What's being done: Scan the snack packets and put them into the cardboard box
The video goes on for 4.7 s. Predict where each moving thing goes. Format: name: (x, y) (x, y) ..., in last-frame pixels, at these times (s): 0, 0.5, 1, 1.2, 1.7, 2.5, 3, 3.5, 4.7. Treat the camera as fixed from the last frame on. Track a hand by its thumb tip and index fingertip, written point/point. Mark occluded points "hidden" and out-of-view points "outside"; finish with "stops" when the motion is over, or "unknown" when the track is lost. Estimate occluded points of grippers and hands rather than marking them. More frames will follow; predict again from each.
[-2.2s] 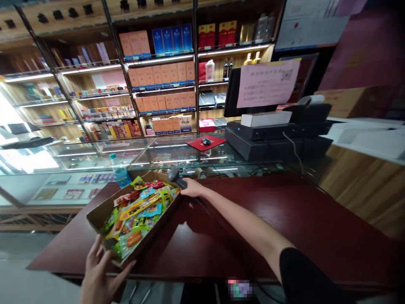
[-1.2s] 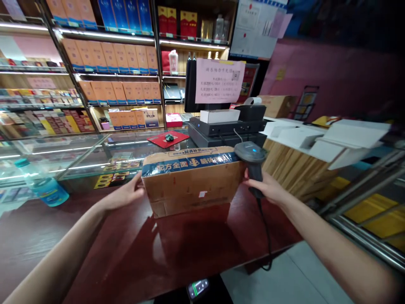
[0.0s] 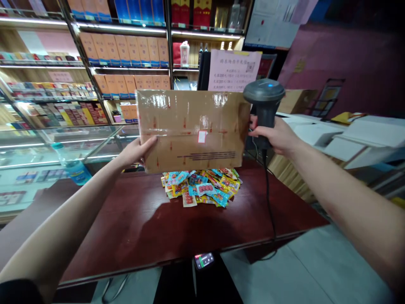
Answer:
shallow cardboard box: (193, 131) (78, 226) (124, 200) stops
handheld barcode scanner: (265, 103) (224, 181) (233, 208) (238, 212) (225, 210) (200, 185) (202, 184) (201, 183) (182, 179)
blue snack packet: hidden hidden hidden hidden (188, 170) (181, 166) (182, 167) (181, 168) (123, 196)
left hand: (157, 139)/(154, 144) (54, 282)/(15, 280) (103, 248)/(105, 230) (106, 237)/(104, 223) (183, 191)/(186, 181) (181, 168)/(179, 165) (181, 168)/(179, 165) (182, 171)/(180, 168) (125, 172)/(123, 166)
right hand: (248, 131)/(254, 128) (219, 201)/(221, 195) (226, 231)/(230, 229) (231, 231)/(235, 228) (221, 224)/(222, 217) (197, 195)/(198, 198) (198, 193)/(197, 190) (198, 193)/(197, 194) (178, 192)/(181, 197)

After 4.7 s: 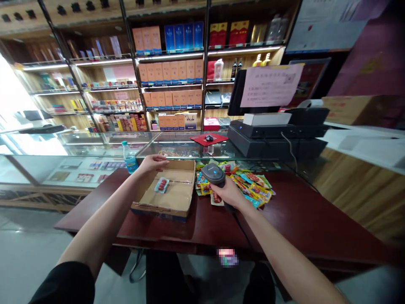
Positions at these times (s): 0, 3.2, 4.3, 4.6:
handheld barcode scanner: (215, 176) (218, 195) (240, 177) (212, 173)
left hand: (171, 164)/(168, 161) (228, 196)/(226, 195) (210, 164)/(208, 166) (211, 165)/(216, 175)
right hand: (210, 186)/(213, 190) (233, 214)/(234, 189) (234, 181)/(234, 181) (212, 183)/(214, 171)

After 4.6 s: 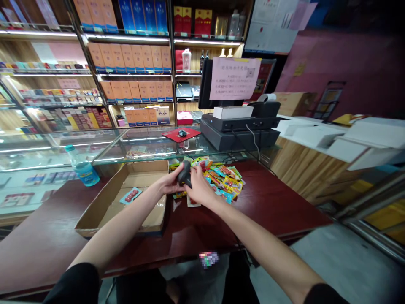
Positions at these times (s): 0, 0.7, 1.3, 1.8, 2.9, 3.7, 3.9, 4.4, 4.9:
handheld barcode scanner: (185, 173) (187, 180) (199, 174) (194, 185) (189, 179) (204, 184) (201, 186) stops
blue snack packet: hidden hidden (178, 167) (178, 168) (146, 193) stops
yellow snack packet: hidden hidden hidden hidden hidden (184, 172) (182, 170) (183, 172) (145, 176)
left hand: (184, 165)/(190, 174) (188, 171)/(191, 175) (181, 165)/(181, 168) (180, 167)/(179, 165) (163, 175)/(161, 171) (187, 176)/(186, 172) (185, 172)/(181, 170) (186, 172)/(182, 170) (150, 170)/(145, 167)
right hand: (186, 184)/(188, 170) (186, 177)/(192, 155) (199, 188)/(198, 182) (193, 195)/(192, 192) (186, 188)/(188, 187) (202, 192)/(202, 191) (198, 194)/(198, 188) (197, 198)/(196, 193) (199, 195)/(199, 190)

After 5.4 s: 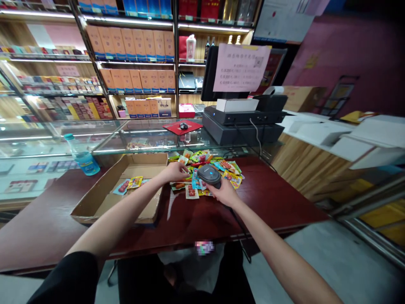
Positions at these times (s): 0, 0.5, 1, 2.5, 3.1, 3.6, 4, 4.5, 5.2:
blue snack packet: hidden (197, 179) (188, 170) (128, 197) stops
blue snack packet: hidden hidden hidden hidden hidden (196, 175) (190, 169) (192, 168) (178, 157)
left hand: (189, 176)/(187, 174) (198, 186)/(193, 177) (189, 168)/(184, 164) (142, 161)/(140, 158) (196, 170)/(199, 168) (198, 180)/(200, 173) (194, 171)/(192, 169) (196, 169)/(191, 168) (181, 161)/(177, 159)
right hand: (207, 184)/(206, 178) (213, 184)/(212, 179) (205, 190)/(205, 180) (204, 189)/(203, 186) (212, 187)/(211, 180) (213, 189)/(211, 181) (212, 190)/(210, 182) stops

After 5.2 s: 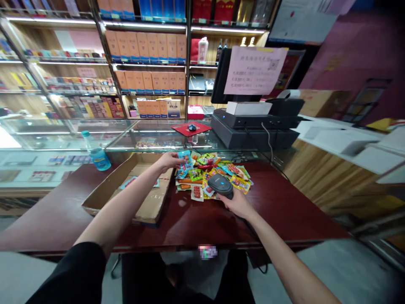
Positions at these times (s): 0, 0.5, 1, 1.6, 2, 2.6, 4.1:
handheld barcode scanner: (221, 186) (219, 186) (235, 187) (232, 187) (224, 187) stops
blue snack packet: (185, 158) (147, 178) (147, 178) (147, 178) (147, 178) (147, 178) hidden
blue snack packet: hidden hidden hidden (208, 181) (198, 168) (198, 171) (148, 176)
left hand: (188, 162)/(184, 161) (161, 162)/(158, 159) (213, 184)/(211, 179) (207, 186)/(210, 183) (203, 168)/(200, 167) (204, 170)/(201, 167) (197, 199)/(201, 188)
right hand: (218, 194)/(217, 188) (217, 194)/(216, 189) (232, 195)/(231, 190) (230, 196)/(229, 188) (222, 196)/(221, 187) stops

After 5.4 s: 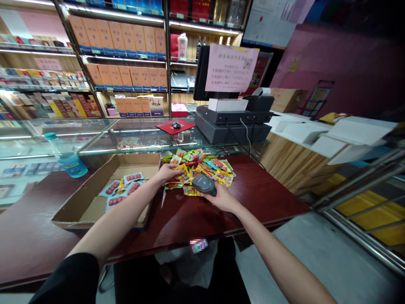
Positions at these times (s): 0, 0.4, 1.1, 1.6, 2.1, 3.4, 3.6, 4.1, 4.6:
handheld barcode scanner: (204, 185) (204, 182) (195, 175) (199, 170) (200, 166) (192, 171) (188, 170) (188, 169) (215, 168)
clear-edged sausage snack packet: (178, 171) (175, 165) (149, 175) (129, 183) stops
green snack packet: hidden hidden (181, 173) (183, 171) (183, 169) (178, 154) (156, 155) (143, 178) (143, 178)
left hand: (187, 171)/(183, 169) (183, 165)/(179, 163) (160, 161)/(159, 160) (180, 169)/(175, 167) (184, 174)/(183, 165) (176, 154)/(171, 151) (153, 153)/(149, 151) (163, 165)/(159, 163) (189, 167)/(189, 162)
right hand: (204, 194)/(201, 184) (204, 191)/(200, 183) (194, 185)/(192, 176) (198, 177)/(196, 170) (198, 172)/(198, 168) (187, 178)/(189, 173) (184, 177)/(186, 174) (185, 176)/(187, 171) (212, 174)/(213, 173)

